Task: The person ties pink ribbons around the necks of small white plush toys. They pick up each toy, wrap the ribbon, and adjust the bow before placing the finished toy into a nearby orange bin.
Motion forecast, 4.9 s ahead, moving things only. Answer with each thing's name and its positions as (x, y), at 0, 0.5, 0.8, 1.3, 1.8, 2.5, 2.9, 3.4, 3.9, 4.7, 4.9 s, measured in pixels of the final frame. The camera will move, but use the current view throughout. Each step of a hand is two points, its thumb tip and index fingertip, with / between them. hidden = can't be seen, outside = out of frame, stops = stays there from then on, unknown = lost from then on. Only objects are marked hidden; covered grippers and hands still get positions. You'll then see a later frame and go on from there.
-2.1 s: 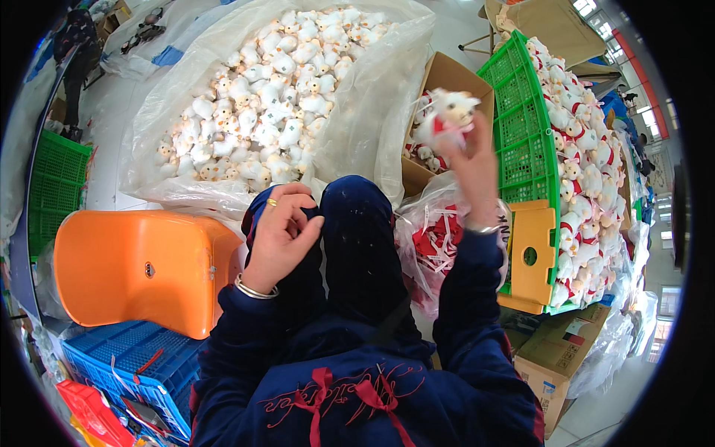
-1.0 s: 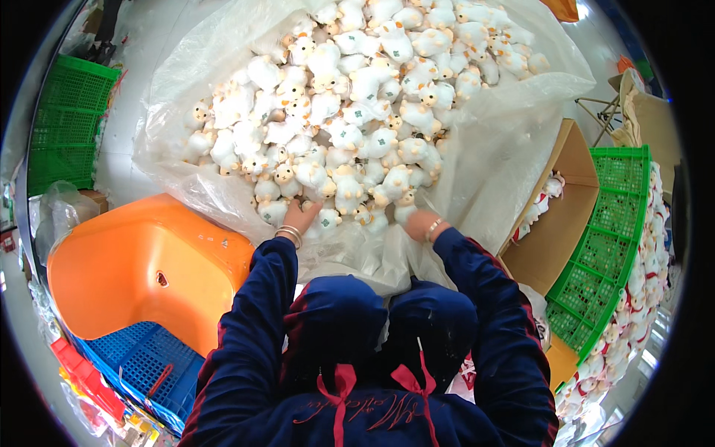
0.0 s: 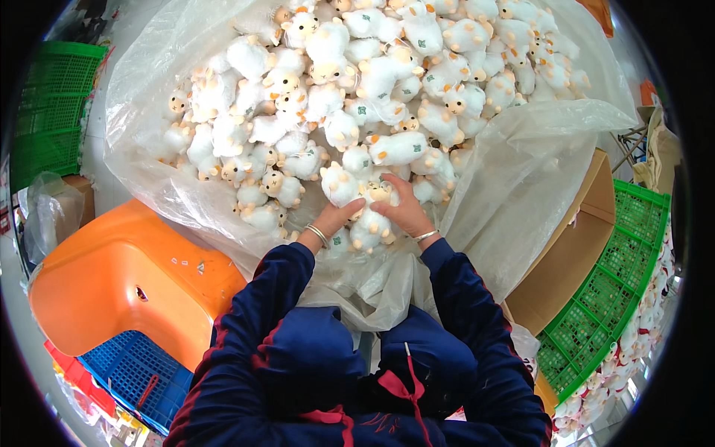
bunch of white plush toys: (369, 188) (372, 175) (155, 320) (165, 308) (168, 301) (156, 324) stops
small handful of white plush toys: hidden hidden hidden hidden hidden hidden (318, 204) (300, 214) (384, 218) (340, 172) (170, 331)
small handful of white plush toys: hidden hidden hidden hidden hidden hidden (387, 212) (378, 230) (416, 247) (431, 226) (424, 193)
left hand: (362, 200)/(357, 188) (375, 214)/(367, 158) (166, 347)/(151, 294) (144, 310)/(136, 301) (178, 326)/(144, 320) (210, 355)/(192, 342) (343, 233)/(350, 202) (329, 228)/(329, 219) (404, 248)/(412, 230) (350, 211)/(329, 177) (186, 353)/(134, 331)
right hand: (372, 206)/(384, 174) (407, 216)/(418, 145) (184, 358)/(153, 298) (163, 313)/(152, 259) (203, 261)/(207, 252) (308, 196)/(314, 187) (398, 228)/(398, 197) (394, 233)/(390, 215) (426, 260)/(423, 243) (436, 243)/(442, 229) (412, 183)/(414, 165)

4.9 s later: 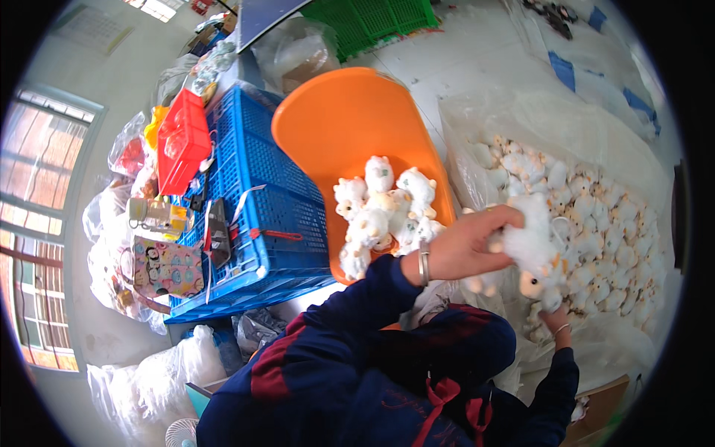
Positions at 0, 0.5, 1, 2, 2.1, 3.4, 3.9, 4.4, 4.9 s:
small handful of white plush toys: (530, 246) (420, 172) (382, 174) hidden hidden hidden hidden hidden hidden
small handful of white plush toys: (538, 322) (405, 254) (398, 238) hidden hidden hidden hidden hidden hidden
white plush toy: hidden hidden hidden hidden hidden (521, 283) (549, 308) (395, 163) (358, 174)
left hand: (508, 261)/(521, 225) (398, 177)/(408, 157) (365, 182)/(359, 157) (386, 277)/(378, 270) (392, 282)/(386, 275) (514, 292)/(521, 279) (536, 318)/(539, 310) (420, 208)/(418, 171) (355, 201)/(370, 169)
right hand: (540, 310)/(547, 303) (413, 265)/(400, 237) (409, 257)/(406, 236) (460, 230)/(467, 225) (479, 229)/(487, 224) (519, 339)/(524, 336) (513, 331)/(525, 321) (531, 337)/(540, 340) (532, 335)/(549, 326)

